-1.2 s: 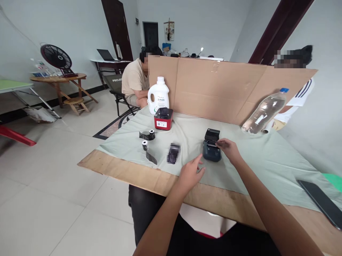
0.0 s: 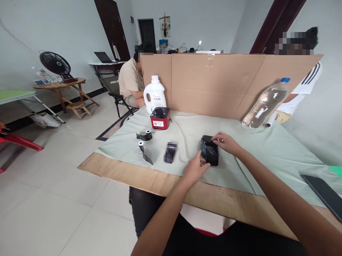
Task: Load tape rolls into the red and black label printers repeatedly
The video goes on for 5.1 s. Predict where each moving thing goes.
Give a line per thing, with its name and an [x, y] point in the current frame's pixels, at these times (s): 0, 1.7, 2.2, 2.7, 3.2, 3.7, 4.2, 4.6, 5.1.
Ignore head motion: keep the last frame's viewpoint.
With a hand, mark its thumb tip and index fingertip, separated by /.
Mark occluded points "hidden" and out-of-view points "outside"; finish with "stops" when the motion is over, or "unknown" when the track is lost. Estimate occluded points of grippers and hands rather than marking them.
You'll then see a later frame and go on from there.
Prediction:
black label printer: [209, 151] [271, 156] stops
red label printer: [160, 119] [160, 119] [160, 119] [165, 119] [213, 143] [214, 149] [214, 149] [215, 148] [214, 152]
left hand: [209, 165]/[201, 150] [216, 185]/[216, 170] [149, 116]/[151, 112] [156, 116]/[158, 119] [203, 146]/[200, 141] [205, 151]/[203, 146] [205, 153]/[202, 147] [205, 153]/[207, 150] [201, 150]/[207, 149]
right hand: [214, 141]/[211, 141] [256, 144]/[264, 136] [178, 128]/[179, 120] [163, 124]/[172, 112] [213, 155]/[225, 137] [212, 161]/[228, 145] [213, 162]/[228, 145] [219, 160]/[226, 144] [225, 147]/[226, 132]

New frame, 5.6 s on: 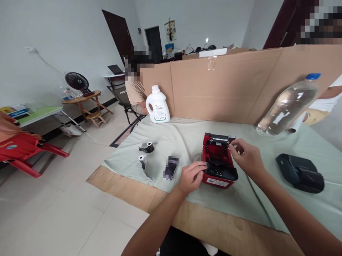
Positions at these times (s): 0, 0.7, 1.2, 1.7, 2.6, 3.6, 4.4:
red label printer: [219, 164] [219, 166] [219, 167] [220, 155] [219, 166] stops
black tape roll: [171, 168] [171, 168] [171, 168] [171, 168] [181, 152] [213, 157] hidden
black tape roll: hidden hidden [198, 139] [168, 143] stops
left hand: [202, 172]/[208, 169] [202, 172]/[209, 170] [202, 171]/[207, 170] [205, 172]/[204, 175] [202, 172]/[208, 168] [209, 179]/[214, 170] [217, 167]/[219, 167]
right hand: [231, 147]/[231, 147] [216, 160]/[216, 162] [195, 136]/[192, 128] [166, 143]/[162, 140] [181, 147]/[183, 150] [218, 157]/[215, 157] [233, 140]/[230, 137]

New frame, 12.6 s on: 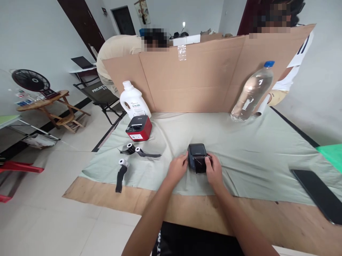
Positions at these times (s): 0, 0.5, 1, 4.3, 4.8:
black label printer: [197, 158] [197, 157] [197, 157] hidden [198, 151]
black tape roll: [139, 151] [139, 151] [139, 151] [193, 149] [196, 150]
right hand: [207, 156]/[205, 154] [205, 157]/[203, 152] [208, 156]/[204, 151] [196, 148]/[198, 145] [201, 148]/[195, 146]

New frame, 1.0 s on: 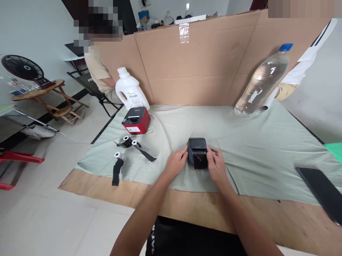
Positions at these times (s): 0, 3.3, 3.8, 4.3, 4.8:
black label printer: [198, 153] hidden [198, 146] stops
black tape roll: [136, 144] [193, 145] [197, 145] [196, 145] [201, 158]
right hand: [209, 152]/[205, 146] [197, 143]/[199, 140] [202, 143]/[196, 141] [201, 144]/[196, 142] [199, 133]/[198, 128]

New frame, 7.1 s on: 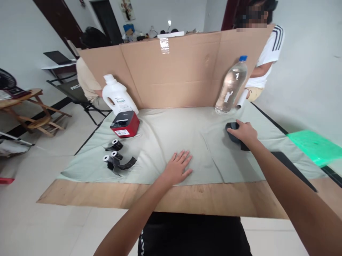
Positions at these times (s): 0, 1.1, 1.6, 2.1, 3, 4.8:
red label printer: [125, 124] [124, 123] [153, 127] [182, 143] [182, 143] [181, 134]
left hand: [192, 171]/[192, 157] [115, 126]/[117, 124] [143, 133]/[141, 128] [173, 150]/[170, 142] [173, 145]/[176, 136] [163, 138]/[166, 132]

